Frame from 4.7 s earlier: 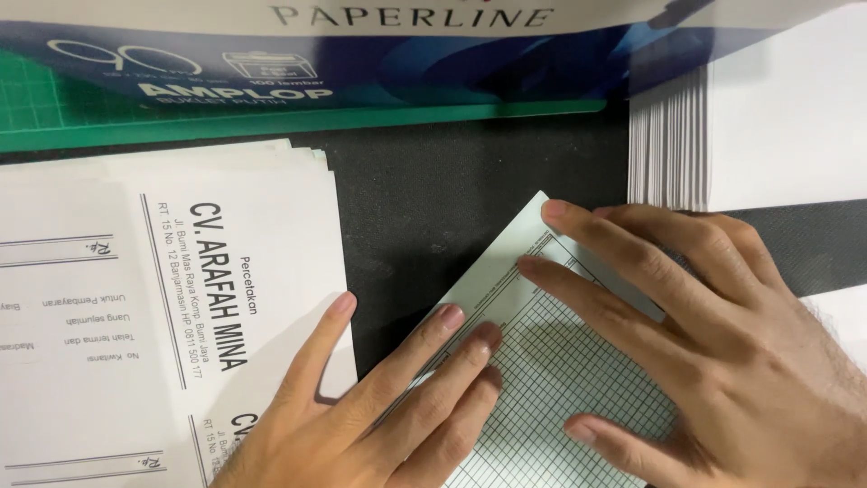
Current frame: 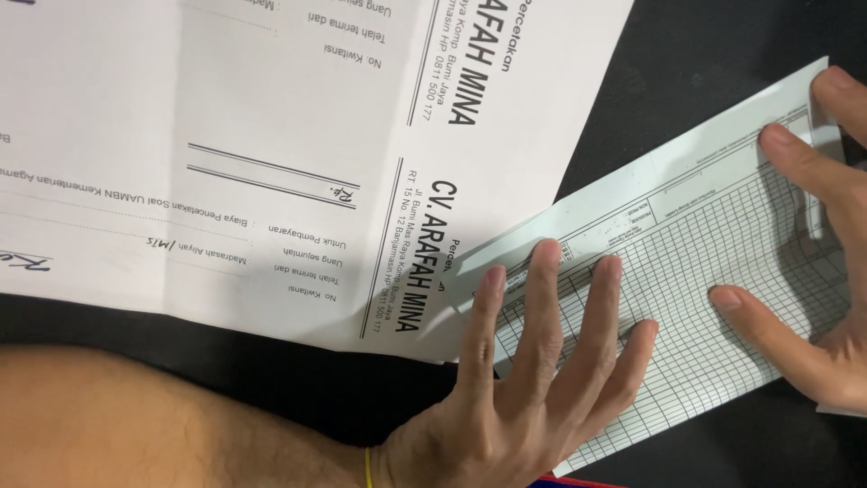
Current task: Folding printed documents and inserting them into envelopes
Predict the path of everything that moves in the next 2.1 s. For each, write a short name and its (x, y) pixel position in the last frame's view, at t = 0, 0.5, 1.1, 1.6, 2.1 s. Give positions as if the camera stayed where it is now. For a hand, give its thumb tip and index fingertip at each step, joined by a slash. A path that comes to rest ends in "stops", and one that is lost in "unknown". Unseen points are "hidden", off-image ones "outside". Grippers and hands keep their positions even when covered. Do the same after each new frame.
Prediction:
pale green printed grid form: (671, 264) (675, 266) (657, 277) (676, 282) (683, 270)
left hand: (619, 346)/(662, 313) (621, 355)/(673, 320) (608, 352)/(653, 319) (603, 387)/(685, 313) (635, 361)/(676, 296)

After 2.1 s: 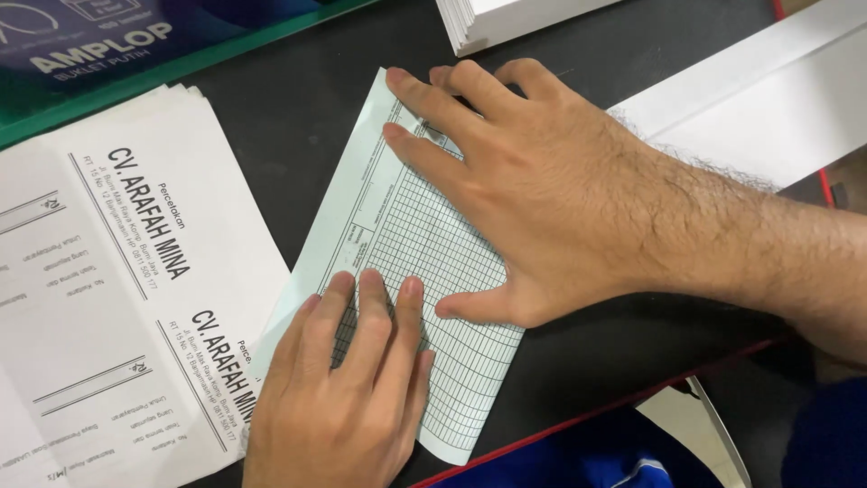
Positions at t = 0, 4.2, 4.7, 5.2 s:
pale green printed grid form: (406, 258) (455, 217) (439, 229) (433, 213)
left hand: (424, 343)/(410, 280) (476, 348)/(422, 247) (477, 346)/(417, 245) (470, 356)/(406, 258)

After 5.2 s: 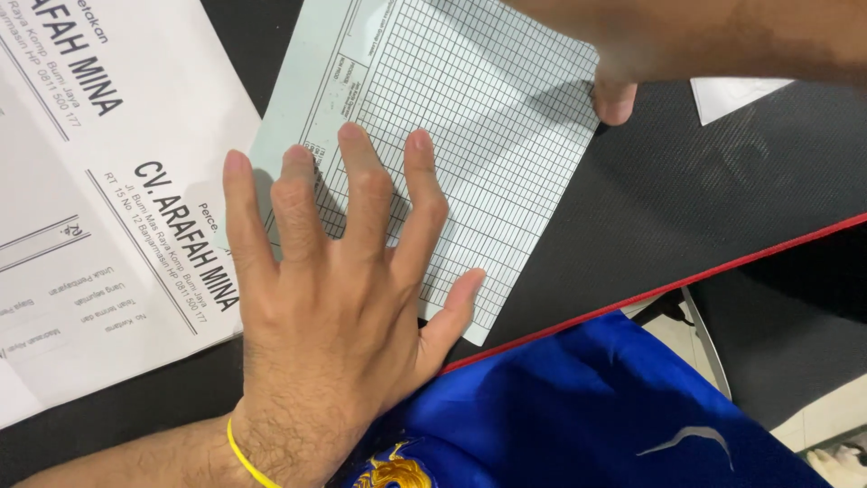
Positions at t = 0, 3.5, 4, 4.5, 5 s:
pale green printed grid form: (440, 108) (457, 69) (433, 40) (406, 66) (415, 73)
left hand: (485, 261)/(414, 137) (480, 324)/(492, 315) (500, 342)/(462, 308) (449, 261)/(438, 254) (409, 330)/(403, 365)
right hand: (614, 123)/(586, 32) outside outside (509, 46)/outside outside

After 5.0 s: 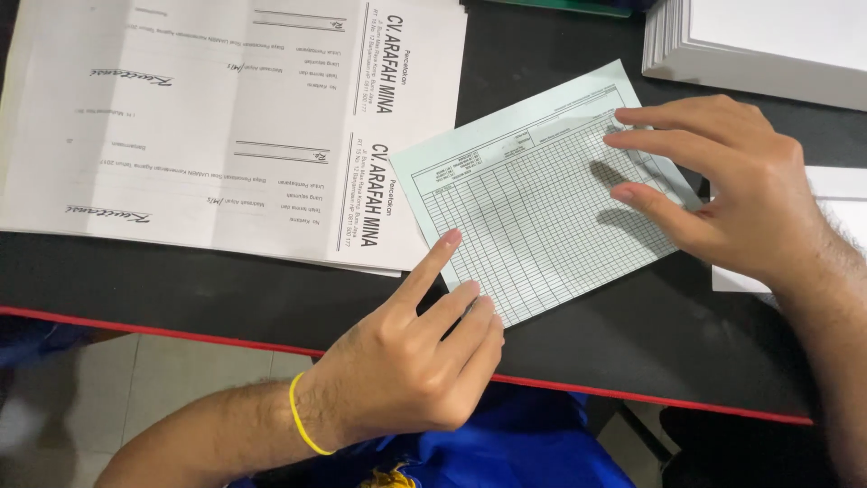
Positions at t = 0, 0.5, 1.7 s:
pale green printed grid form: (545, 192) (528, 209) (512, 209)
left hand: (490, 313)/(462, 347) (442, 232)/(430, 165) (414, 168)/(463, 130)
right hand: (611, 187)/(613, 146) (627, 185)/(636, 135) (603, 198)/(675, 51)

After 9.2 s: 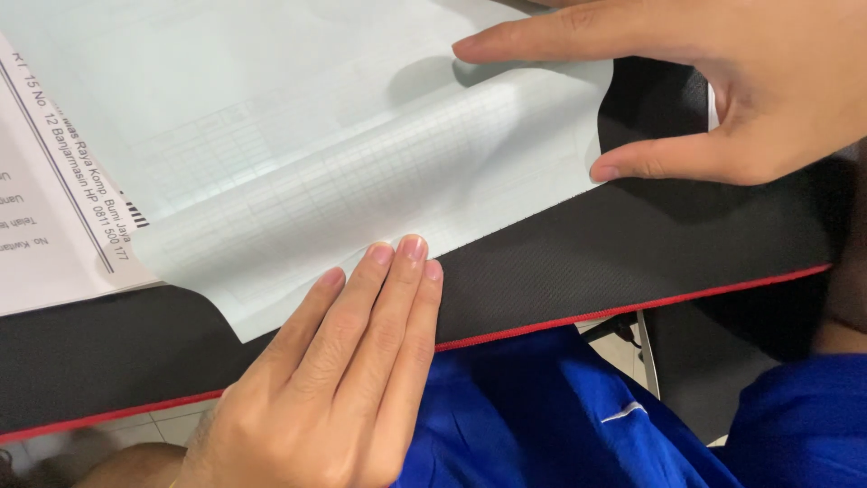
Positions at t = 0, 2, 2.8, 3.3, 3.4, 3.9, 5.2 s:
pale green printed grid form: (345, 129) (305, 119) (334, 131) (334, 119) (317, 122) (306, 102) (223, 121)
left hand: (408, 329)/(433, 268) (322, 333)/(356, 280) (414, 305)/(434, 234) (405, 301)/(418, 230) (398, 310)/(411, 238) (349, 206)/(322, 194) (299, 200)/(279, 203)
right hand: (588, 167)/(484, 49) (514, 208)/(433, 200) (554, 150)/(471, 72) (441, 214)/(459, 210) (439, 231)/(452, 214) (413, 238)/(460, 217) unknown

